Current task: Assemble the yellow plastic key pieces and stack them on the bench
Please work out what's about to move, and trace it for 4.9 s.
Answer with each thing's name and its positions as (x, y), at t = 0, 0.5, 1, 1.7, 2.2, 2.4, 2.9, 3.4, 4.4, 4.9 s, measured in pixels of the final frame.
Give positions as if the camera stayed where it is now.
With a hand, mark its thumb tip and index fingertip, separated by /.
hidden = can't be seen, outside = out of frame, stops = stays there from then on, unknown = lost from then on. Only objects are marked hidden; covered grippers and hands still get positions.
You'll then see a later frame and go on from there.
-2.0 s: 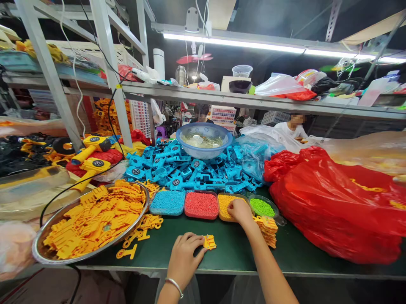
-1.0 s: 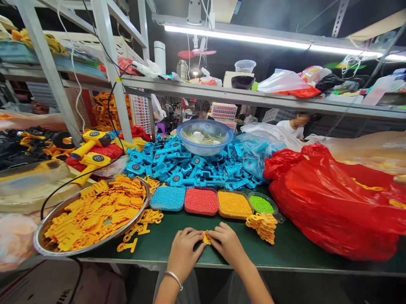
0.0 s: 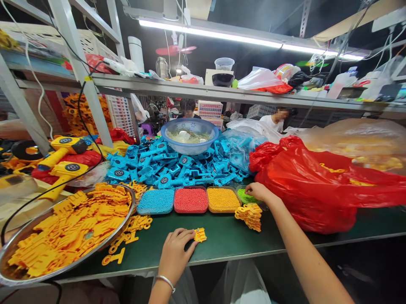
right hand: (248, 193)/(245, 195) (248, 194)/(248, 195) (209, 221)/(209, 225) (201, 233)/(196, 233) (202, 227)/(199, 231) (200, 230)/(197, 234) (203, 225)/(201, 230) (201, 228)/(200, 235) (265, 203)/(258, 197) (261, 210)/(261, 201)

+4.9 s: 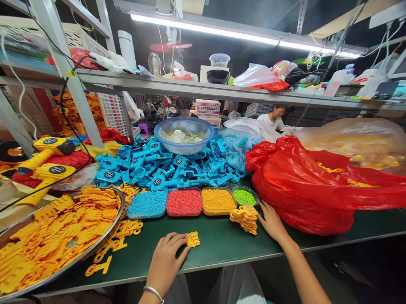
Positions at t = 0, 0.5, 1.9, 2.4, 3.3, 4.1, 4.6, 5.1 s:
yellow plastic key piece: (193, 240) (192, 240) (193, 240) (193, 241) (191, 241) (193, 240) (194, 243) (196, 277)
clear plastic cover: hidden hidden (209, 244) (212, 244) (192, 240) (193, 240) (193, 242) (195, 277)
clear plastic cover: hidden (268, 234) (279, 238) stops
left hand: (189, 246)/(190, 241) (189, 246)/(190, 241) (188, 247)/(190, 242) (188, 247)/(189, 244) (178, 237)/(181, 235) (183, 247)/(194, 240) (191, 257)/(198, 239) (189, 273)/(198, 268)
right hand: (258, 211)/(258, 202) (262, 233)/(262, 223) (216, 238)/(212, 230) (213, 250)/(210, 233) (193, 246)/(188, 233) (193, 244)/(189, 232) (195, 268)/(190, 238) (203, 277)/(192, 266)

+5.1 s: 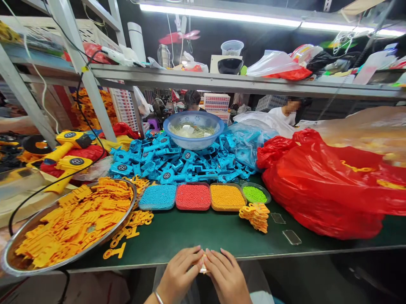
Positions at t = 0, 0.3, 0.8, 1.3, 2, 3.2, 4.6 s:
yellow plastic key piece: (204, 268) (213, 273) (261, 206) (255, 206) stops
left hand: (197, 264)/(206, 259) (207, 273)/(215, 270) (198, 238)/(198, 225) (198, 240)/(199, 232) (83, 244)/(88, 235) (98, 229)/(95, 219) (121, 266)/(118, 249)
right hand: (211, 268)/(201, 257) (222, 275)/(211, 268) (276, 215)/(271, 206) (272, 219)/(264, 210) (191, 236)/(190, 224) (192, 235)/(190, 225) (212, 232)/(210, 229)

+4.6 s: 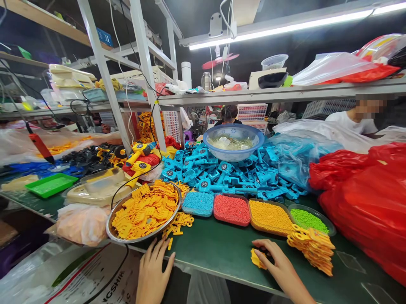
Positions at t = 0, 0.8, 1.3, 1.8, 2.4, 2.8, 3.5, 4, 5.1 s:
yellow plastic key piece: (258, 258) (257, 256) (257, 252) (252, 252) hidden hidden (239, 248) (240, 250) hidden
left hand: (172, 254)/(170, 239) (251, 254)/(255, 250) (248, 245)/(252, 245) (233, 236)/(238, 236) (236, 260)/(241, 249) (232, 261)/(239, 252) (238, 255)/(239, 253) (239, 256)/(238, 252) (227, 259)/(237, 253)
right hand: (255, 250)/(251, 245) (261, 244)/(254, 240) (259, 250)/(252, 242) (258, 252)/(250, 242) (222, 218)/(214, 215) (196, 203)/(199, 204) (242, 243)/(238, 245) (246, 246)/(237, 239) (201, 203)/(204, 201)

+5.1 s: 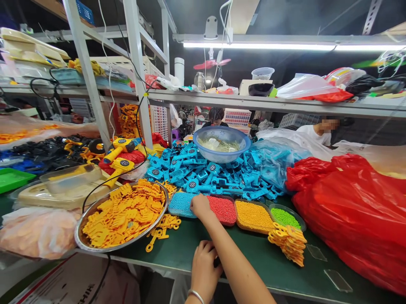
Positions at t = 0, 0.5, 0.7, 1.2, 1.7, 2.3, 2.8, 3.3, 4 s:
left hand: (215, 261)/(224, 254) (220, 259)/(226, 254) (224, 256)/(227, 253) (226, 255)/(228, 250) (223, 255)/(226, 247) (224, 255)/(226, 248) (224, 255)/(226, 248) (225, 255)/(227, 250) (226, 254)/(226, 246)
right hand: (189, 204)/(192, 203) (193, 203)/(193, 204) (209, 202)/(206, 203) (229, 244)/(226, 246) (218, 207)/(220, 207) (231, 232)/(229, 235) (230, 241)/(223, 242) (227, 243)/(222, 239) (237, 238)/(236, 255)

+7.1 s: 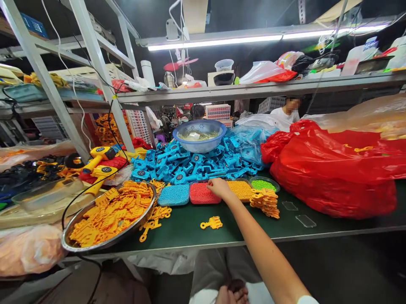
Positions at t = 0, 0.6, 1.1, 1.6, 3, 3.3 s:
right hand: (206, 186)/(209, 186) (223, 180)/(223, 181) (229, 190)/(232, 190) (230, 190)/(228, 191) (272, 176)/(268, 176) (269, 189)/(269, 191)

